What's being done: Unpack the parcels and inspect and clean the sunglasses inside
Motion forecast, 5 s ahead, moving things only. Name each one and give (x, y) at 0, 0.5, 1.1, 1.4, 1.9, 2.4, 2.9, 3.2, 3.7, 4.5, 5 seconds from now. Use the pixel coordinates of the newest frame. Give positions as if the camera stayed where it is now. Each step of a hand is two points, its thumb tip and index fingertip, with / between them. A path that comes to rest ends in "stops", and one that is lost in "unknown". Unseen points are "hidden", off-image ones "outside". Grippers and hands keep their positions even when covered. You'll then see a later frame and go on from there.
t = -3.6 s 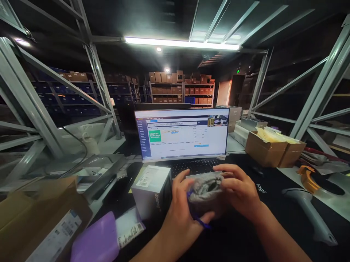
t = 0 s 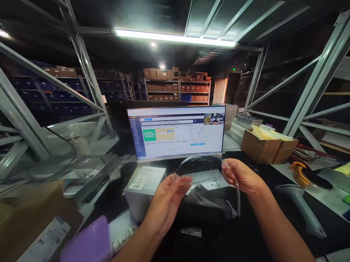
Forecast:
mirrored sunglasses: (203, 166) (218, 183) (213, 180) (204, 193) (204, 203) (209, 201) (196, 190) (198, 189) (205, 196) (201, 206) (205, 220)
white cleaning cloth: hidden (235, 176) (235, 176) (235, 176) (235, 176) (235, 176) (235, 176) (235, 179) (244, 167) (209, 224) (223, 235)
left hand: (179, 178)/(181, 184) (187, 188)/(189, 187) (187, 194)/(185, 169) (188, 197)/(192, 176) (189, 204)/(194, 207) (188, 201)/(195, 201) (184, 197)/(187, 194) (184, 195)/(188, 194) (184, 197)/(192, 197) (190, 206)/(192, 206) (197, 211)/(193, 211)
right hand: (232, 164)/(223, 171) (253, 200)/(249, 198) (233, 189)/(234, 189) (224, 205)/(224, 202) (224, 208)/(222, 202) (236, 196)/(232, 191) (251, 165)/(246, 164) (232, 168)/(233, 166) (250, 158)/(252, 164) (213, 213)/(220, 205) (227, 221)/(240, 212)

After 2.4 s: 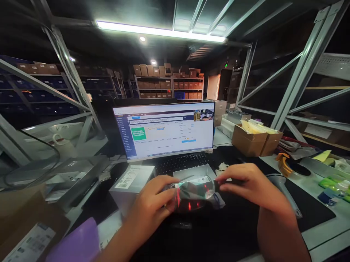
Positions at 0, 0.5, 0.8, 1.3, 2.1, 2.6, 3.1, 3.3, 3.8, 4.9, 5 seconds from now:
mirrored sunglasses: (194, 195) (182, 185) (184, 184) (191, 190) (186, 200) (189, 212) (190, 209) (191, 205) (191, 196) (191, 201) (192, 201)
white cleaning cloth: (222, 169) (222, 169) (224, 173) (232, 161) (193, 217) (206, 225) (213, 220) (213, 192) (208, 189) (193, 209) (199, 207)
left hand: (174, 197)/(180, 196) (169, 193)/(172, 190) (170, 191)/(173, 190) (171, 193)/(178, 192) (177, 201)/(178, 201) (181, 205)/(178, 206) (181, 202)/(179, 204) (175, 200)/(177, 205) (172, 197)/(175, 200) (184, 194)/(183, 200) (184, 195)/(182, 200)
right hand: (219, 188)/(216, 184) (236, 158)/(232, 158) (221, 162)/(223, 160) (237, 152)/(239, 157) (195, 206)/(204, 198) (208, 212)/(222, 202) (209, 208)/(223, 198) (216, 185)/(221, 181) (211, 181)/(213, 178) (187, 199)/(199, 189) (194, 204)/(204, 189)

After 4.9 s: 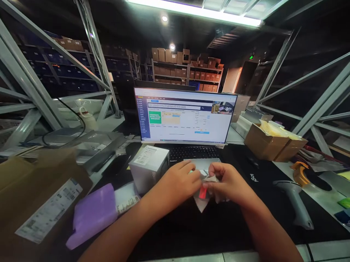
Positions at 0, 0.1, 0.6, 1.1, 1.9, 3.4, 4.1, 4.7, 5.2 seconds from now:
mirrored sunglasses: (203, 188) (205, 188) (205, 186) (208, 191) (200, 166) (193, 156) (205, 168) stops
white cleaning cloth: (205, 195) (211, 195) (217, 189) (214, 196) (234, 150) (210, 155) (216, 163) (217, 161) (220, 162)
left hand: (197, 180)/(195, 185) (197, 181)/(195, 185) (197, 181)/(196, 185) (199, 186)/(200, 189) (185, 165)/(183, 168) (192, 164)/(186, 167) (203, 178)/(205, 176) (201, 175)/(204, 174) (201, 176)/(204, 173)
right hand: (201, 185)/(212, 179) (208, 191)/(218, 179) (205, 185)/(216, 179) (204, 183)/(214, 180) (247, 141)/(250, 148) (212, 161)/(207, 153) (214, 166)/(219, 165) (218, 161)/(220, 160) (216, 167)/(222, 168)

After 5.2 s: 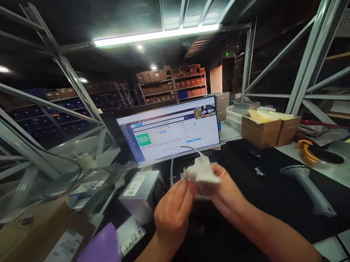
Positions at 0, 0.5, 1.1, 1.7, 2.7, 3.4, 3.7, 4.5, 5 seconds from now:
mirrored sunglasses: (189, 180) (189, 173) (198, 178) (197, 197) (194, 204) (196, 201) (188, 184) (186, 186) (188, 183)
white cleaning cloth: (201, 173) (193, 185) (231, 144) (202, 204) (212, 208) (210, 201) (209, 180) (207, 172) (183, 201)
left hand: (189, 193)/(192, 189) (187, 192)/(186, 182) (180, 192)/(190, 190) (192, 203)/(193, 207) (186, 201)/(187, 202) (183, 199)/(190, 198) (177, 188)/(161, 160) (179, 195)/(173, 175) (192, 197)/(182, 177)
right hand: (196, 182)/(206, 179) (183, 194)/(197, 195) (232, 152)/(243, 151) (201, 205)/(215, 203) (209, 213)/(228, 193) (209, 204)/(232, 193) (207, 182)/(230, 185) (207, 167)/(224, 175) (186, 192)/(208, 203)

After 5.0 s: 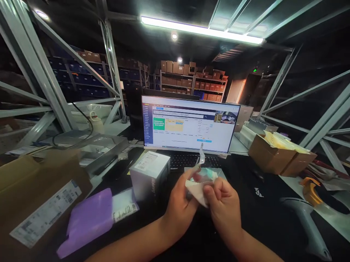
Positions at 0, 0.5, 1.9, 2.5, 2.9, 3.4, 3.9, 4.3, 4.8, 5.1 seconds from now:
mirrored sunglasses: (203, 177) (205, 177) (208, 184) (208, 184) (201, 178) (202, 185) (201, 187) (196, 176) (188, 180) (194, 187)
white cleaning cloth: (197, 191) (203, 187) (214, 183) (212, 182) (197, 188) (206, 177) (210, 179) (251, 156) (209, 172) (210, 176)
left hand: (203, 191)/(197, 169) (200, 189)/(200, 168) (196, 192)/(207, 169) (196, 192)/(206, 169) (197, 189)/(198, 164) (195, 188)/(199, 167) (191, 190)/(204, 168) (184, 184)/(196, 166) (191, 184)/(200, 168) (189, 192)/(206, 184)
right hand: (204, 183)/(220, 201) (201, 179)/(224, 194) (217, 174)/(235, 187) (214, 177)/(234, 189) (203, 185)/(219, 209) (211, 174)/(226, 194) (217, 170)/(230, 181) (261, 149)/(266, 149) (191, 208)/(182, 188) (205, 184)/(204, 182)

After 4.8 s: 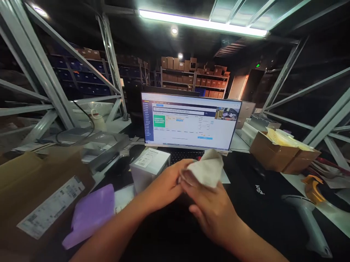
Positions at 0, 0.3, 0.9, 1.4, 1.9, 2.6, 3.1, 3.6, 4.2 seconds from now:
mirrored sunglasses: (187, 177) (194, 184) (195, 191) (196, 203) (203, 196) (207, 208) (204, 187) (194, 172) (202, 176)
white cleaning cloth: (208, 169) (209, 173) (205, 195) (196, 196) (213, 208) (202, 205) (220, 184) (209, 173) (215, 173)
left hand: (190, 181)/(200, 165) (188, 188)/(206, 180) (185, 176)/(192, 169) (191, 183)/(195, 183) (191, 181)/(195, 181) (198, 191)/(199, 193) (188, 178)/(191, 177) (179, 172)/(184, 159) (190, 181)/(201, 167)
right hand: (190, 204)/(181, 185) (205, 181)/(203, 179) (207, 188)/(221, 193) (193, 193)/(211, 201) (207, 212)/(232, 208) (200, 198)/(215, 203) (221, 180)/(237, 183) (227, 162)/(220, 162) (211, 169)/(221, 183)

